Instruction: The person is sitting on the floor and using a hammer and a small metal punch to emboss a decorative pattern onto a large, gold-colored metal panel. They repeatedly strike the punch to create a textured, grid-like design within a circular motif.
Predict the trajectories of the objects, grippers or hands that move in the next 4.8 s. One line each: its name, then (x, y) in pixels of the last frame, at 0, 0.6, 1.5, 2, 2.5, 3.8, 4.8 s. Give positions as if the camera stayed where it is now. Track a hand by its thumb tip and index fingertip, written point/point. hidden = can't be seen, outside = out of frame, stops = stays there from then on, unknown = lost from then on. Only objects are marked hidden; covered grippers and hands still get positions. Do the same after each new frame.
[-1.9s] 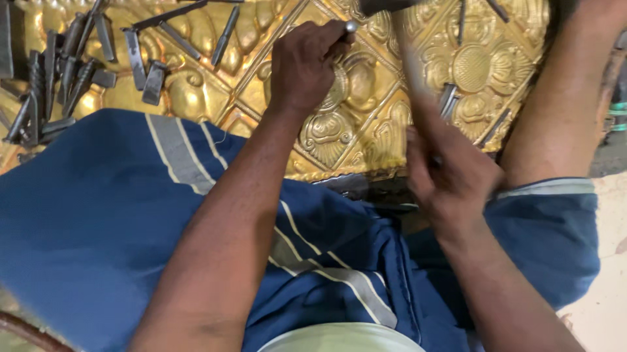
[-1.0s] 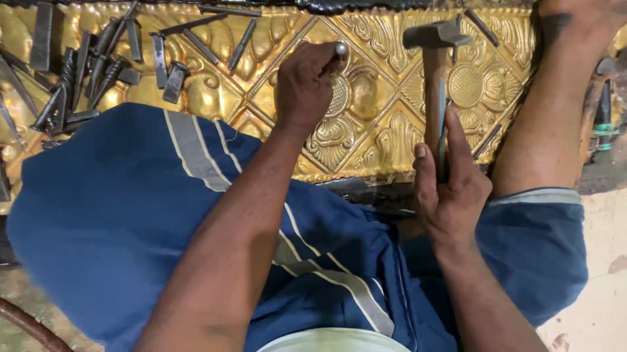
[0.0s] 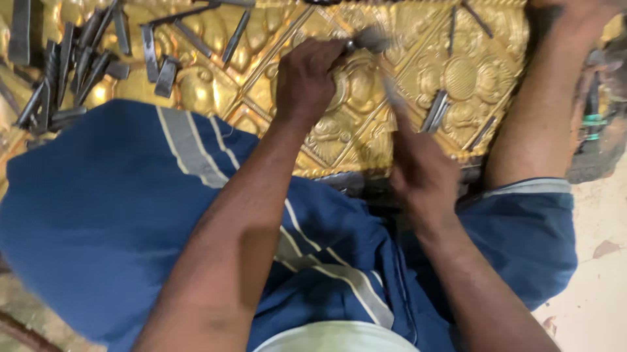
wooden-handled hammer: (394, 98) (392, 94) (461, 58) (447, 51) (422, 56) (426, 52) (418, 46)
round steel punch: (347, 48) (344, 47) (359, 2) (366, 8) (363, 23) (359, 18) (357, 12)
left hand: (337, 53)/(344, 42) (334, 54)/(346, 32) (357, 13)/(367, 4) (368, 18)/(363, 18) (360, 25)/(366, 17) (358, 20)/(360, 15) (358, 15)/(351, 10)
right hand: (403, 150)/(420, 108) (399, 143)/(418, 107) (440, 119)/(478, 73) (433, 111)/(463, 73) (423, 121)/(442, 85) (423, 110)/(446, 77) (424, 108)/(444, 74)

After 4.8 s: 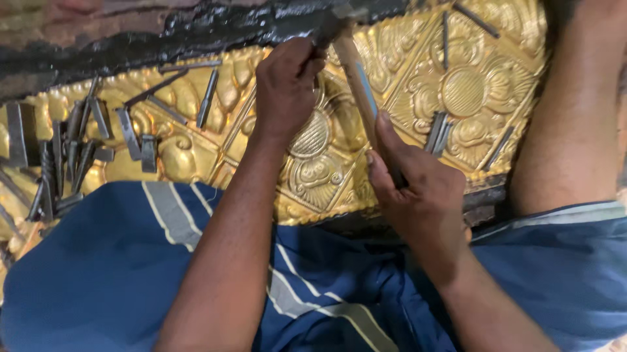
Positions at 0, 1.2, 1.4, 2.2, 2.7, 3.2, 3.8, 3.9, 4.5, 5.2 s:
wooden-handled hammer: (364, 98) (407, 76) (441, 56) (363, 70) (358, 75) (363, 69) (396, 64) (396, 51) (319, 73) (380, 54)
round steel punch: (317, 57) (318, 42) (323, 42) (314, 41) (313, 46) (317, 44) (309, 45) (310, 43) (303, 46) (307, 38)
left hand: (319, 59)/(311, 57) (327, 54)/(320, 45) (330, 59)/(322, 48) (325, 53)/(319, 42) (325, 55)/(318, 50) (325, 54)/(313, 46) (320, 54)/(310, 56) (319, 55)/(309, 57) (309, 49)/(310, 52) (302, 51)/(306, 44)
right hand: (385, 159)/(396, 125) (408, 142)/(431, 94) (426, 128)/(450, 84) (383, 128)/(392, 74) (381, 131)/(387, 84) (394, 128)/(405, 81) (406, 131)/(425, 79) (407, 123)/(431, 72) (377, 123)/(373, 71) (372, 116)/(368, 68)

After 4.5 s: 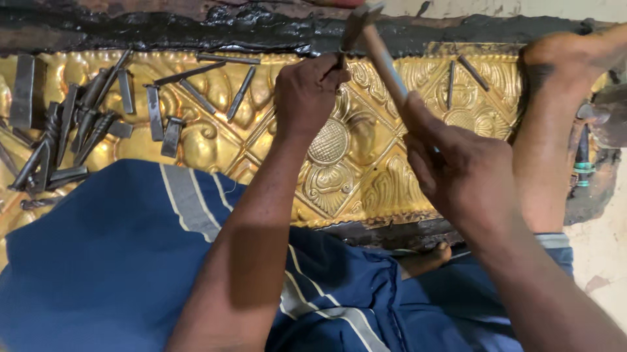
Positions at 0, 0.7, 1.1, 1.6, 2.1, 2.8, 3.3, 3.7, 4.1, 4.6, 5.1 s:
wooden-handled hammer: (394, 83) (463, 75) (401, 86) (362, 228) (374, 240) (393, 237) (388, 239) (389, 239) (394, 239) stops
round steel punch: (342, 60) (349, 53) (340, 60) (306, 33) (251, 15) hidden hidden hidden hidden hidden hidden
flat square-ended steel punch: hidden hidden hidden hidden hidden hidden hidden hidden hidden (167, 90) (318, 24)
left hand: (347, 63)/(346, 66) (343, 64)/(347, 58) (341, 63)/(341, 63) (325, 37)/(318, 44) (256, 38)/(252, 26) (133, 60)/(130, 32) (157, 153)/(128, 127) (138, 124)/(102, 106) (164, 156)/(106, 107) (176, 116)/(141, 53) (318, 47)/(330, 14)
right hand: (439, 136)/(453, 88) (438, 129)/(452, 85) (426, 134)/(437, 92) (376, 270)/(377, 238) (381, 269)/(378, 237) (399, 267)/(393, 241) (395, 268)/(389, 241) (395, 268)/(389, 239) (397, 266)/(391, 240) (400, 266)/(392, 239) (403, 277)/(386, 266)

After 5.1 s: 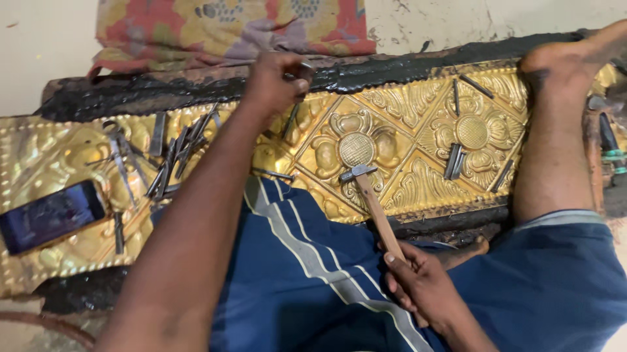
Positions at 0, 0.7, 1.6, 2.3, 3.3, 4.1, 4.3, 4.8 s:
wooden-handled hammer: (382, 227) (413, 168) (477, 158) (423, 148) (392, 161) (407, 154) (464, 189) (419, 161)
flat square-ended steel punch: (304, 70) (355, 104) (351, 111) (348, 103) (347, 115) (346, 120) (347, 123) (348, 125)
left hand: (306, 84)/(311, 63) (351, 109)/(358, 108) (343, 112)/(352, 106) (343, 107)/(350, 105) (339, 118)/(346, 110) (341, 120)/(347, 113) (336, 124)/(347, 118) (335, 126)/(348, 119)
right hand: (389, 258)/(378, 252) (393, 209)/(393, 217) (427, 184)/(432, 187) (399, 190)/(398, 198) (381, 181)/(396, 184) (409, 188)/(416, 191) (418, 190)/(419, 192) (417, 192)/(425, 194)

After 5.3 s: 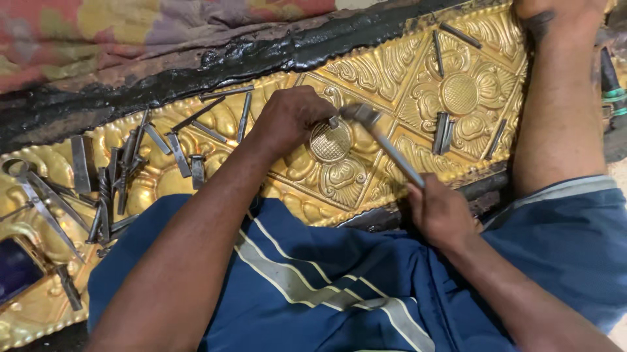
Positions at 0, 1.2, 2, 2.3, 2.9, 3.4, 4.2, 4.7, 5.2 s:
wooden-handled hammer: (394, 154) (439, 153) (527, 142) (506, 138) (442, 145) (399, 162) (386, 192) (386, 213) (386, 213)
flat square-ended steel punch: (332, 121) (305, 86) (322, 98) (322, 102) (331, 107) (327, 123) (220, 98) (210, 124) (201, 148)
short steel punch: (438, 133) (438, 133) (438, 133) (438, 133) (438, 133) (438, 133) (438, 133) (438, 137) (354, 120)
left hand: (326, 111)/(335, 109) (307, 90)/(314, 85) (310, 100)/(326, 93) (312, 103)/(324, 96) (318, 120)/(331, 110) (319, 116)/(332, 110) (224, 101)/(224, 92) (270, 110)/(259, 100) (340, 133)/(365, 94)
right hand: (420, 188)/(428, 180) (420, 190)/(423, 180) (449, 171)/(440, 170) (430, 179)/(439, 176) (418, 181)/(423, 178) (413, 189)/(417, 178) (400, 211)/(395, 234) (434, 129)/(446, 115) (361, 127)/(359, 115)

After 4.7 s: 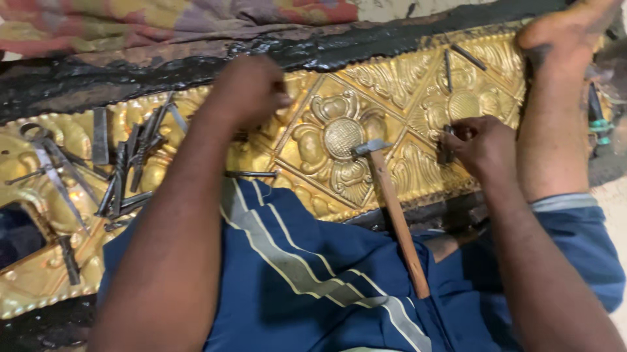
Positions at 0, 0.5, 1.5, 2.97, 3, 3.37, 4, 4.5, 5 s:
wooden-handled hammer: (394, 210) (394, 210) (429, 145) (464, 142) (400, 146) (394, 155) (422, 164) (453, 163) (457, 155)
flat square-ended steel punch: (243, 107) (232, 132) stops
short steel punch: (446, 142) (378, 116) (344, 79) (349, 93) (349, 94) (346, 100) (351, 103) (355, 115) (339, 71)
left hand: (291, 102)/(281, 92) (363, 129)/(391, 93) (336, 89)/(336, 86) (328, 100)/(350, 87) (329, 100)/(350, 87) (331, 106)/(349, 93) (337, 107)/(352, 98) (337, 118)/(348, 117) (323, 85)/(338, 77)
right hand: (443, 134)/(455, 121) (385, 124)/(383, 113) (424, 199)/(429, 177) (437, 192)/(451, 174) (425, 189)/(438, 171) (438, 206)/(454, 183) (429, 201)/(443, 173) (426, 202)/(432, 185) (435, 199)/(442, 188)

